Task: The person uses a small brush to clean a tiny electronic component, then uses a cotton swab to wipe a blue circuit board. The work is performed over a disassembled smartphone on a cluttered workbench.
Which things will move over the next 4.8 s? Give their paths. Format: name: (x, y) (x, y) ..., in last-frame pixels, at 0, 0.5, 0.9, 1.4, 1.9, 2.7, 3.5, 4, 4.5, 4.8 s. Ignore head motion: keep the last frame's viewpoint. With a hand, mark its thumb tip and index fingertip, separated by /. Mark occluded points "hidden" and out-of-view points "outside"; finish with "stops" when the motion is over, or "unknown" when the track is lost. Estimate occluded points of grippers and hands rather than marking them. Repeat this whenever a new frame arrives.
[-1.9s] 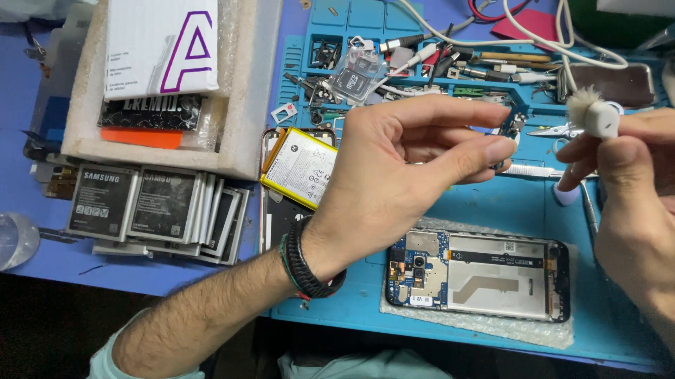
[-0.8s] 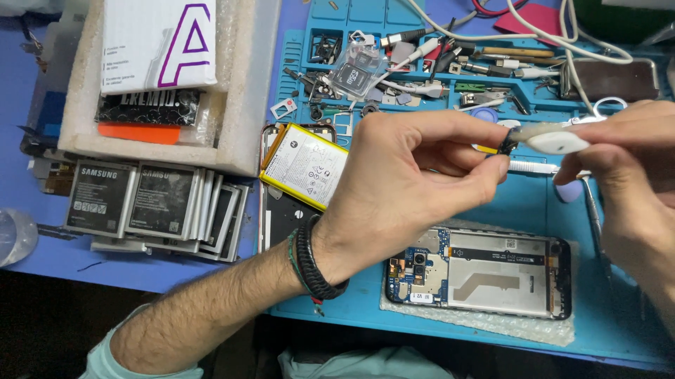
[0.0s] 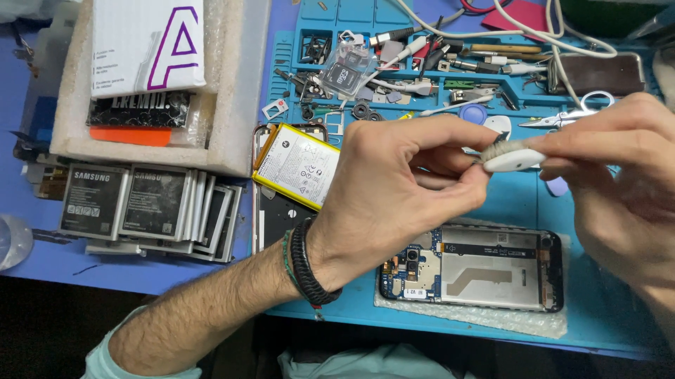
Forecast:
small white brush: (514, 158) (554, 142) (530, 150) (502, 167) (515, 162) (594, 123) (517, 160) (579, 110) (512, 179) (520, 168)
small blue circuit board: (496, 143) (495, 139) (494, 158) (475, 169) (479, 168) (497, 162) (486, 168) (504, 154) (486, 185) (489, 182)
left hand: (479, 175)/(500, 147) (488, 163)/(497, 141) (486, 172)/(505, 150) (466, 182)/(491, 170) (473, 180)/(501, 162) (490, 183)/(503, 162) (494, 187)/(520, 163) (502, 182)/(499, 163) (477, 198)/(512, 185) (487, 195)/(508, 178)
right hand: (537, 153)/(539, 141) (595, 144)/(561, 127) (567, 142)/(539, 139) (542, 145)/(522, 143) (564, 137)/(539, 143) (651, 116)/(598, 120) (547, 152)/(543, 145) (621, 115)/(590, 98) (557, 151)/(525, 160) (567, 136)/(539, 149)

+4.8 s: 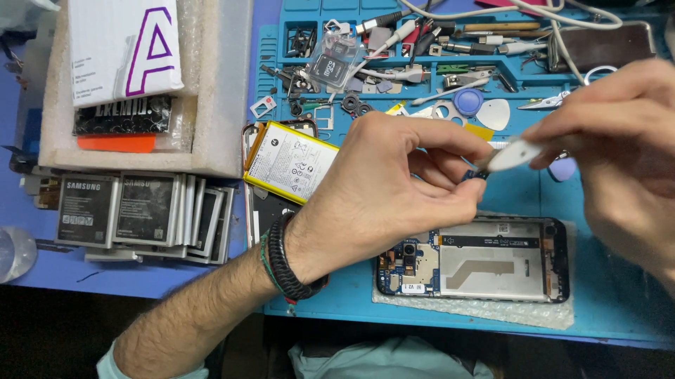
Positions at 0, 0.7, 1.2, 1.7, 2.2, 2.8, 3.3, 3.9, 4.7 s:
small white brush: (514, 155) (500, 174) (536, 139) (510, 144) (501, 163) (578, 119) (527, 132) hidden hidden
small blue circuit board: (477, 173) (474, 180) (492, 165) (477, 154) (499, 137) (494, 137) (487, 137) (500, 141) (498, 147)
left hand: (475, 186)/(496, 167) (480, 196)/(503, 174) (492, 183)/(498, 158) (489, 180)/(490, 133) (489, 188)/(497, 134) (491, 168)/(498, 131) (486, 166)/(488, 136) (447, 137)/(489, 137) (495, 136)/(500, 151)
right hand: (562, 117)/(533, 133) (529, 139)/(518, 148) (595, 108)/(567, 113) (551, 147)/(569, 126) (536, 158)/(556, 150) (628, 120)/(608, 107) (554, 126)/(570, 125) (525, 148)/(501, 146) (510, 162)/(514, 164)

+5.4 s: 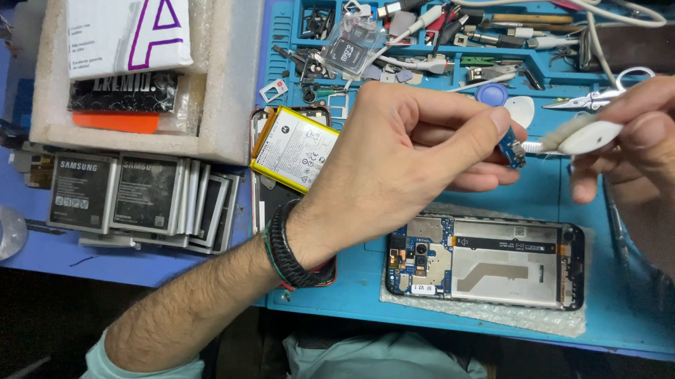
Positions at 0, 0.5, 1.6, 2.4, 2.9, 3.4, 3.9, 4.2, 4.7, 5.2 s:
small white brush: (587, 136) (588, 139) (552, 166) (555, 151) (535, 149) (539, 180) (536, 164) (535, 164) (536, 169) (544, 172)
small blue circuit board: (510, 147) (512, 149) (518, 162) (521, 176) (517, 166) (539, 192) (542, 177) (540, 176) (538, 192) (547, 184)
left hand: (510, 121)/(525, 142) (516, 122)/(518, 149) (525, 136)/(534, 163) (527, 147)/(530, 171) (515, 136)/(524, 169) (515, 143)/(522, 173) (521, 153)/(527, 181) (519, 156)/(526, 179) (500, 120)/(515, 176) (509, 136)/(527, 187)
right hand: (633, 121)/(602, 115) (643, 128)/(608, 118) (603, 146)/(582, 140) (599, 137)/(573, 129) (564, 166)/(552, 148) (557, 227)/(551, 191) (574, 201)/(566, 176) (575, 211)/(564, 174) (571, 208)/(568, 177) (584, 214)/(576, 187)

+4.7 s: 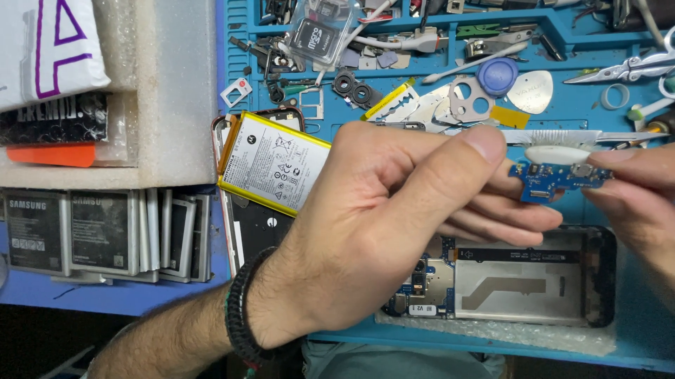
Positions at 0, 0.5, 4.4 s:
small blue circuit board: (559, 179) (571, 182) (468, 165)
left hand: (496, 145)/(524, 202) (512, 162)/(540, 221) (515, 214)/(505, 157)
right hand: (599, 197)/(596, 160) (616, 203)/(606, 170) (662, 34)/(643, 90)

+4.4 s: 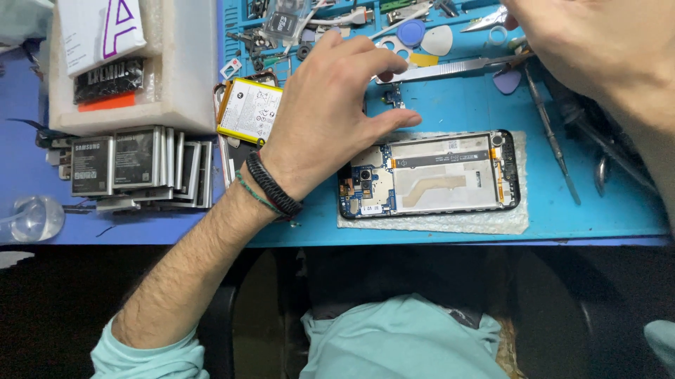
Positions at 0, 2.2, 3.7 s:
small white brush: hidden (67, 304) (47, 314)
clear plastic bottle: (32, 220) outside hidden
left hand: (416, 117)/(397, 71) (61, 328)/(61, 286) (47, 333)/(39, 314)
right hand: outside/(511, 30) outside unknown

